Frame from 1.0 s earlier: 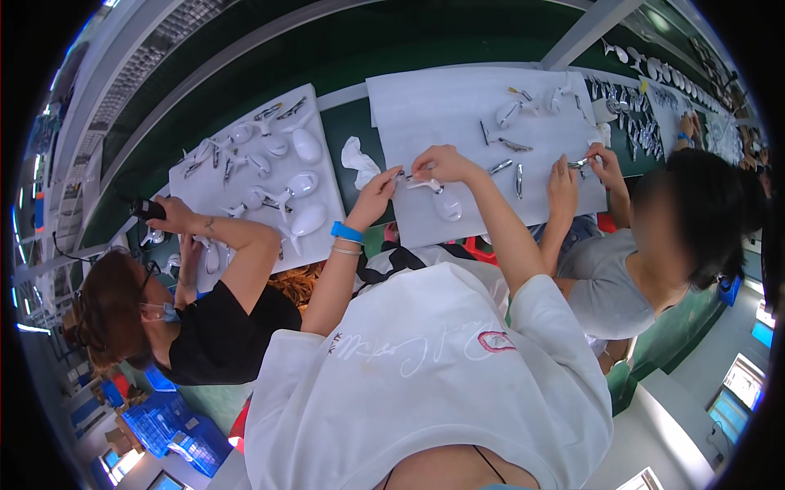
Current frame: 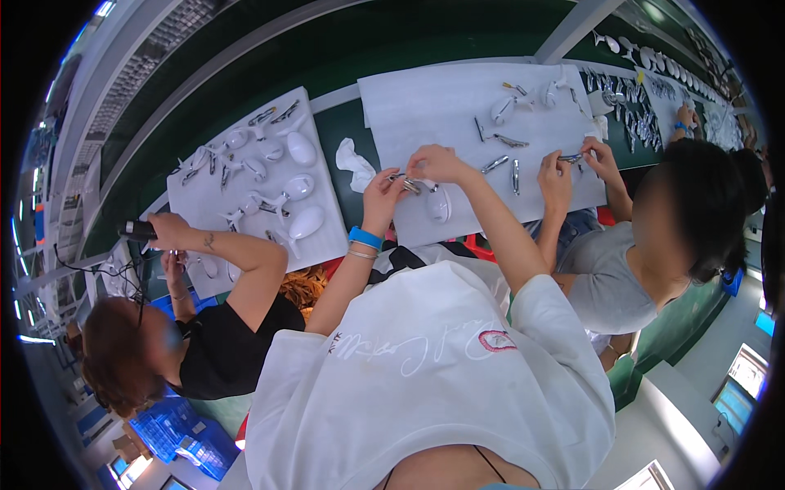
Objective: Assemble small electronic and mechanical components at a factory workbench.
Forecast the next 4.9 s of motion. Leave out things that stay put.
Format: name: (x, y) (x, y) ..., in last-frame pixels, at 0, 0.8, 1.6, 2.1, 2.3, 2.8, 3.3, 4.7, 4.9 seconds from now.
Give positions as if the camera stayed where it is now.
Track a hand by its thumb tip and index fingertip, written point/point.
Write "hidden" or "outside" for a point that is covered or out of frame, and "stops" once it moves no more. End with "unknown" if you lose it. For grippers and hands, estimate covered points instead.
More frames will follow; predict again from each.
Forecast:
white oval housing with stem: (438, 202) (432, 185) (442, 193) (449, 201) (449, 201) (430, 203) (411, 205) (413, 217) (408, 220)
chrome tapered handle: (410, 185) (402, 204) (420, 199) (408, 197) (410, 210) (414, 214) hidden (399, 217) (396, 220)
thin chrome strip: (397, 175) (408, 179) (414, 175) (406, 180) (405, 182) (403, 191) (408, 194) (401, 202) (397, 206)
left hand: (402, 182)/(399, 171) (395, 188)/(395, 186) (398, 187)/(404, 183) (392, 186)/(400, 181) (395, 189)/(402, 189) (403, 198)/(407, 191) (393, 199)/(396, 191) (382, 195)/(387, 194) (380, 198)/(385, 198)
right hand: (412, 178)/(413, 170) (446, 205)/(441, 186) (439, 182)/(435, 161) (421, 176)/(422, 176) (418, 177)/(420, 176) (416, 191)/(417, 190) (424, 193)/(425, 191) (415, 200)/(414, 205) (410, 204)/(410, 208)

